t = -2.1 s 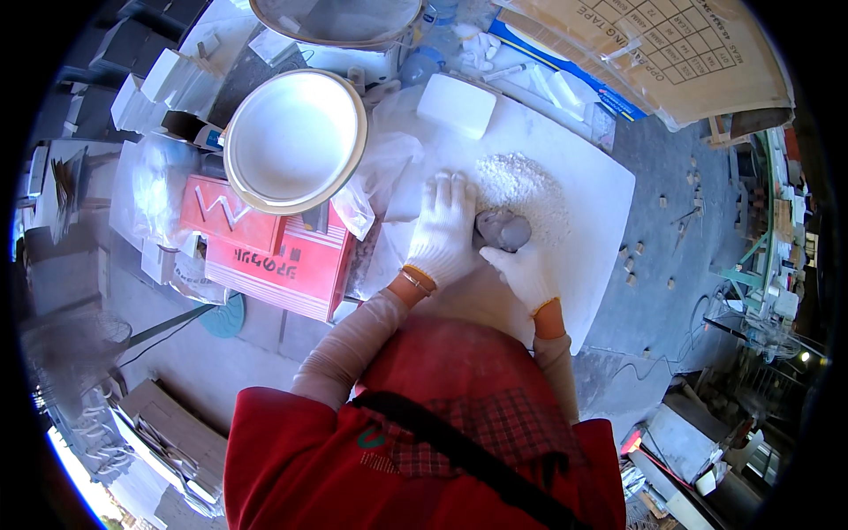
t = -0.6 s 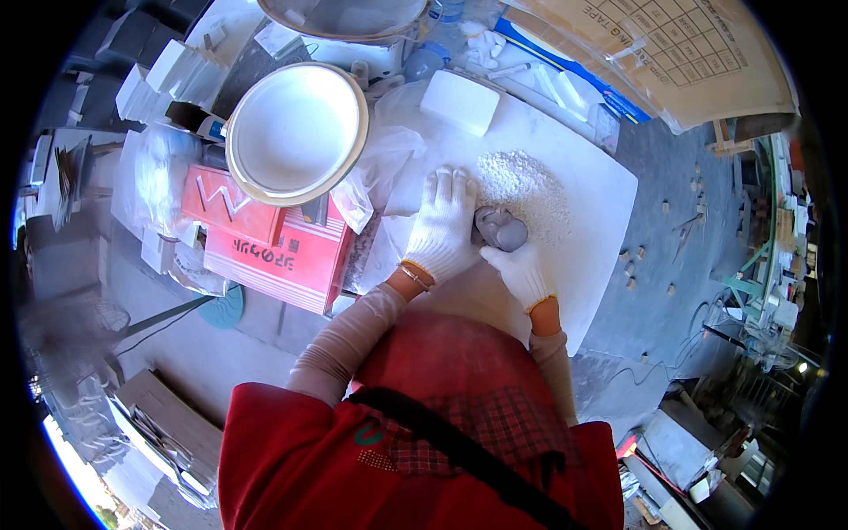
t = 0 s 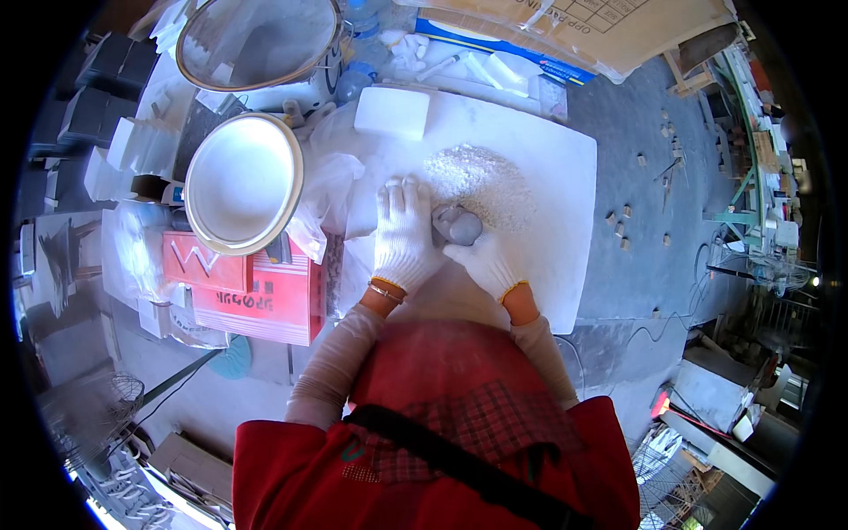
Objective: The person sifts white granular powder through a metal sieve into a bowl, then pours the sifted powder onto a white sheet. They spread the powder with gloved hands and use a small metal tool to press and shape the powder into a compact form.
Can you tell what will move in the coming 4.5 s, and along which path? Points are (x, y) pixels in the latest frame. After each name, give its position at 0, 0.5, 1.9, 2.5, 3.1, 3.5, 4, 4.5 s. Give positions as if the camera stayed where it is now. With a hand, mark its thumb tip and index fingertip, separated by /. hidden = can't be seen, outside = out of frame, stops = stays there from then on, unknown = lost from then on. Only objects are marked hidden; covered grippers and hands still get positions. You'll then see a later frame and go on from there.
metal hammer: (456, 224) (469, 223) (505, 202) (489, 204) (473, 211) (492, 221) (498, 226) (485, 225)
right hand: (447, 249)/(461, 230) (460, 247)/(473, 224) (479, 229)/(486, 211) (471, 231)/(479, 218) (460, 236)/(470, 220) (473, 253)/(483, 238) stops

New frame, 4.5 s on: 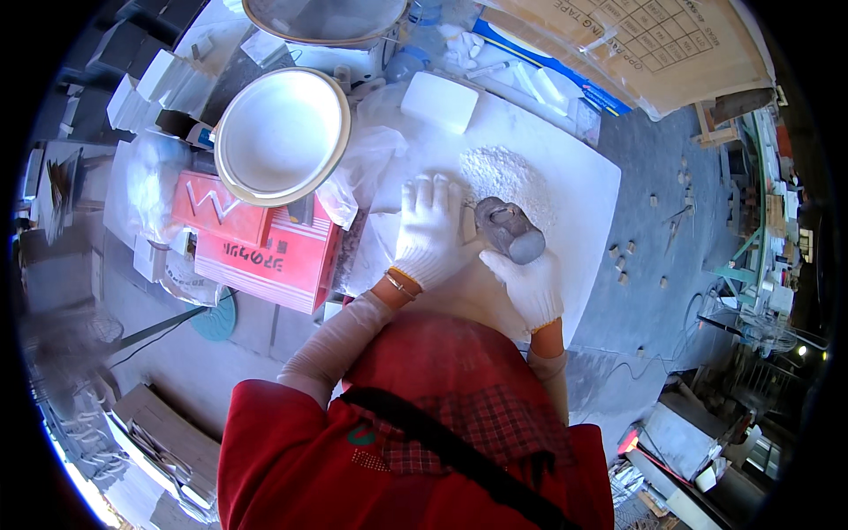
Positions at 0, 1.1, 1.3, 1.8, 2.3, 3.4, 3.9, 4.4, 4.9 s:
metal hammer: (509, 229) (514, 218) (481, 219) (483, 215) (482, 212) (477, 237) (472, 235) (467, 237) (464, 237)
left hand: (473, 236)/(456, 188) (473, 234)/(450, 183) (465, 228)/(448, 185) (465, 228)/(447, 183) (468, 228)/(452, 186) (466, 223)/(454, 186) (468, 177)/(454, 139) (437, 117)/(457, 87) (468, 137)/(472, 110)
right hand: (490, 253)/(501, 241) (487, 242)/(493, 237) (468, 239)/(479, 234) (470, 243)/(483, 230) (468, 234)/(481, 230) (463, 257)/(474, 234) (462, 253)/(475, 231) (459, 256)/(471, 239) (457, 254)/(471, 237)

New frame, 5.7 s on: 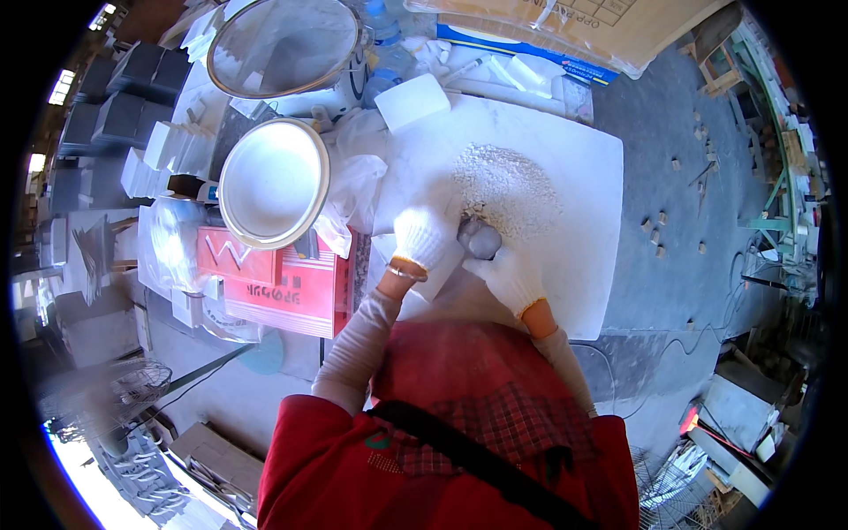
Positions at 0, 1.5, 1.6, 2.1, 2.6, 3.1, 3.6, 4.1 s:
metal hammer: (478, 238) (529, 222) (512, 226) (522, 229) (531, 229) (530, 219) (527, 209) (519, 212)
white chalky slab: (435, 203) (429, 230) stops
left hand: (455, 203)/(453, 195) (473, 246)/(435, 192) (473, 243)/(441, 188) (483, 244)/(446, 191) stops
right hand: (468, 263)/(478, 240) (504, 253)/(511, 243) (498, 253)/(509, 244) (500, 256)/(509, 244) (506, 247)/(519, 236) (502, 246)/(512, 236) (501, 243)/(508, 236) (497, 245)/(506, 234)

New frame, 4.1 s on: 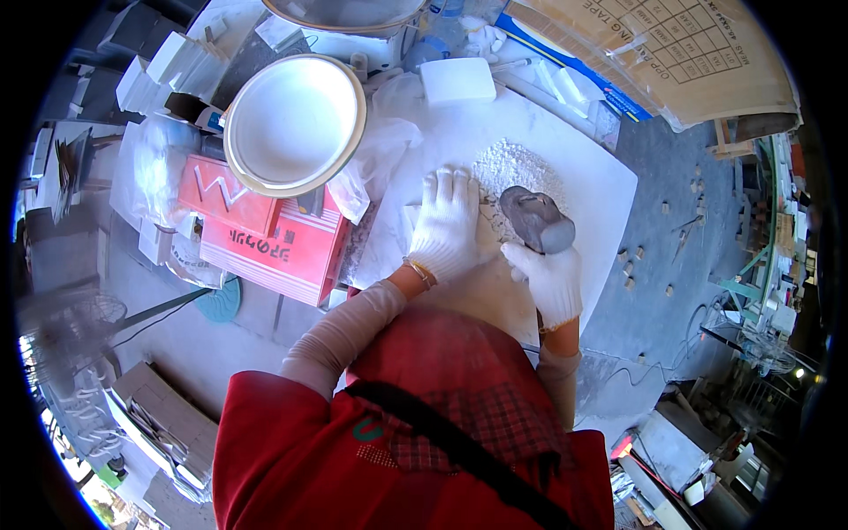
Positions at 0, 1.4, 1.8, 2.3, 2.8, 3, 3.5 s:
metal hammer: (537, 219) (511, 210) (506, 212) (497, 204) (496, 202) stops
right hand: (509, 246)/(516, 236) (492, 233)/(499, 233) (492, 233)/(503, 226) (482, 222)/(496, 213) (484, 218)/(499, 207) (485, 224)/(493, 215) (480, 224)/(494, 225)

